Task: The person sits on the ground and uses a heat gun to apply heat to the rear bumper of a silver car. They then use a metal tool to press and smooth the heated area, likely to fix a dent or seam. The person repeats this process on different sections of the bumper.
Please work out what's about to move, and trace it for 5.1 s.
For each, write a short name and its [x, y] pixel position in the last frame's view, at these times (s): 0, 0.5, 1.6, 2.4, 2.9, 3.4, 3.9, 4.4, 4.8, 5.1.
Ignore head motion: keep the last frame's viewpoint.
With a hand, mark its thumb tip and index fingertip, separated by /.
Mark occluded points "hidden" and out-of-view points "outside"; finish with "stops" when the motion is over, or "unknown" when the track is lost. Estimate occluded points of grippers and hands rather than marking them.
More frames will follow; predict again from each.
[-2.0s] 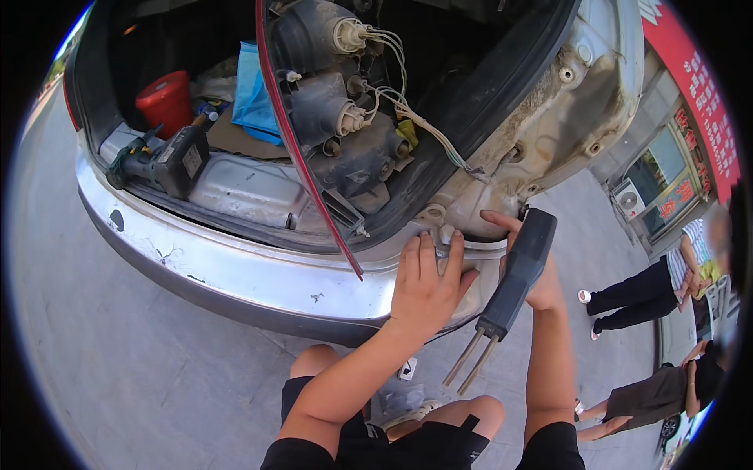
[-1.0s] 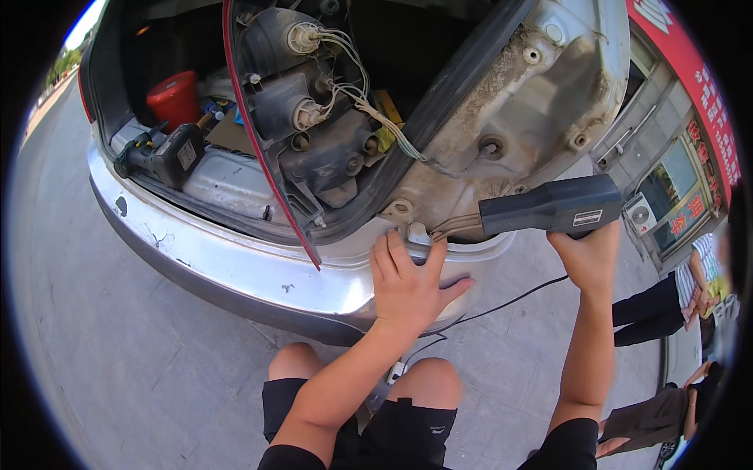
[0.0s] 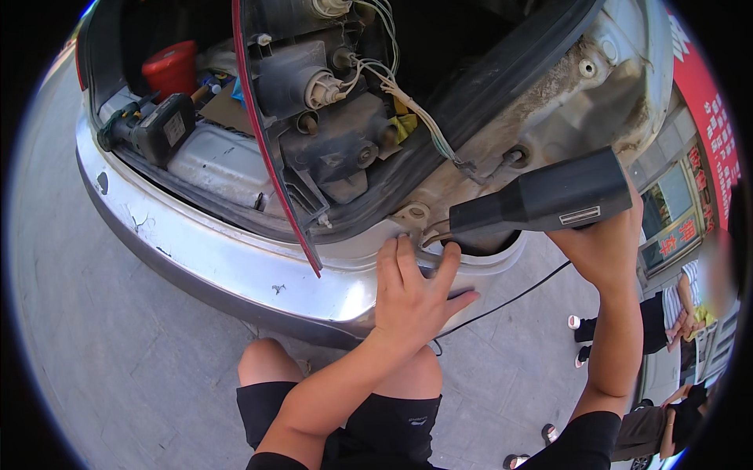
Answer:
black plastic welding gun: [551, 200] [550, 182] [539, 156] [538, 154] [535, 151] stops
right hand: [548, 210]/[566, 178] [547, 197]/[559, 162] [553, 178]/[556, 140] [548, 172]/[553, 137] [543, 167]/[547, 135] stops

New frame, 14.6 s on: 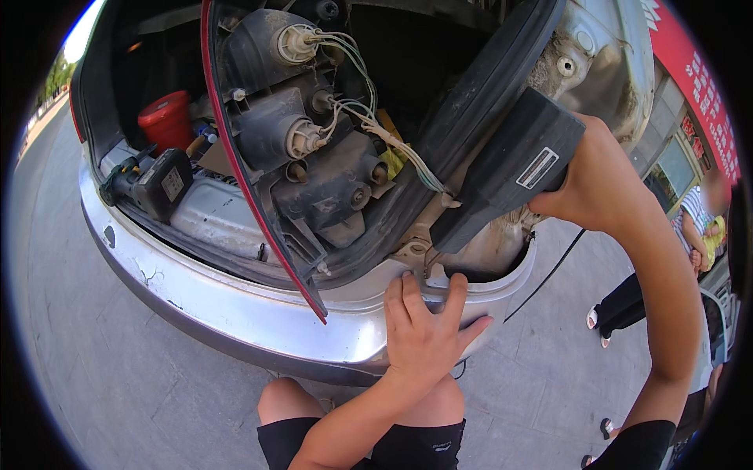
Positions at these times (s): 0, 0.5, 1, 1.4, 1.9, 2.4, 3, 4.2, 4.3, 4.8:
black plastic welding gun: [512, 164] [511, 165] [509, 166] [509, 167] [508, 165] [504, 166] [597, 162] [530, 386] [491, 404] [478, 427]
right hand: [540, 189]/[539, 147] [538, 188]/[541, 149] [536, 188]/[538, 150] [535, 188]/[538, 150] [536, 189]/[536, 151] [531, 189]/[534, 150] [601, 191]/[619, 150] [521, 391]/[528, 389] [482, 409]/[488, 408] [469, 427]/[469, 431]

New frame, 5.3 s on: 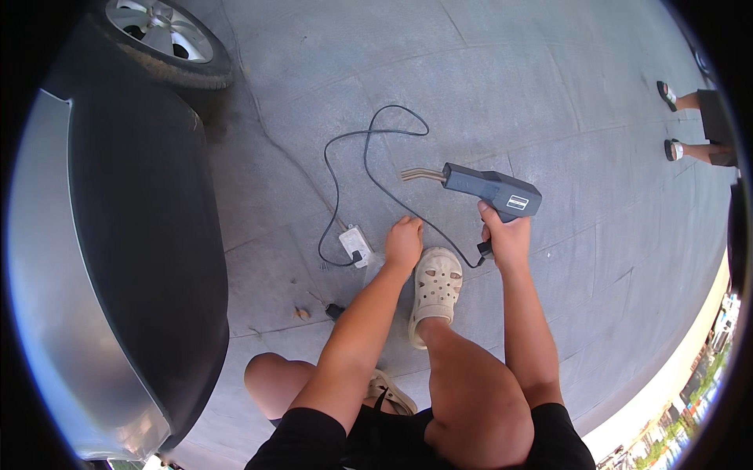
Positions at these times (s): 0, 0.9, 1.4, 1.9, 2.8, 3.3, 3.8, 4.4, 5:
black plastic welding gun: [497, 192] outside outside outside outside [210, 463] [214, 468] outside hidden
small wavy metal staple: hidden outside outside hidden outside outside outside [134, 440] [66, 397]
left hand: [417, 230]/[417, 225] outside outside unknown
right hand: [481, 205]/[487, 208] outside outside/[238, 465] outside/[244, 462] [229, 459]/[225, 441] [226, 454]/[220, 434] [235, 455]/[230, 434] outside unknown

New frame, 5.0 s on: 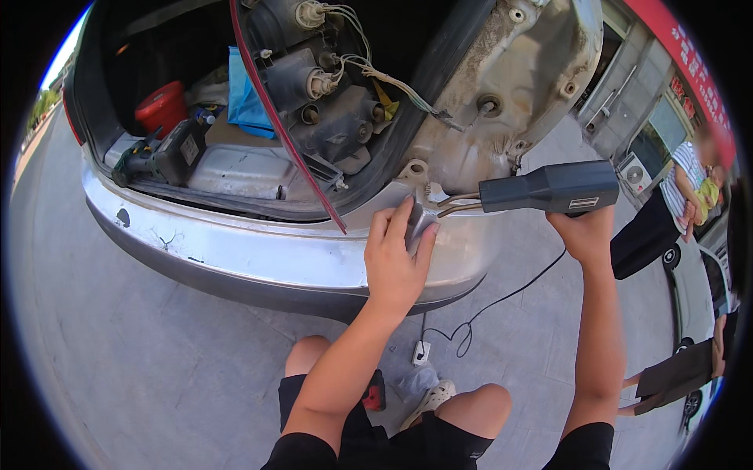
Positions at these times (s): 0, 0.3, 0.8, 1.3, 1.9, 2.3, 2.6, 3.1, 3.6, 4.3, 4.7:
black plastic welding gun: [555, 189] [528, 138] [506, 114] [501, 109] [500, 108] [502, 108] [506, 110] [503, 109] [503, 112] [511, 115] [510, 116]
right hand: [550, 207]/[558, 189] [535, 157]/[536, 126] [521, 124]/[513, 88] [518, 119]/[508, 87] [516, 117]/[506, 83] [515, 116]/[506, 82] [510, 123]/[505, 86] [511, 119]/[500, 83] [511, 121]/[502, 85] [514, 132]/[514, 85] [513, 131]/[511, 90]

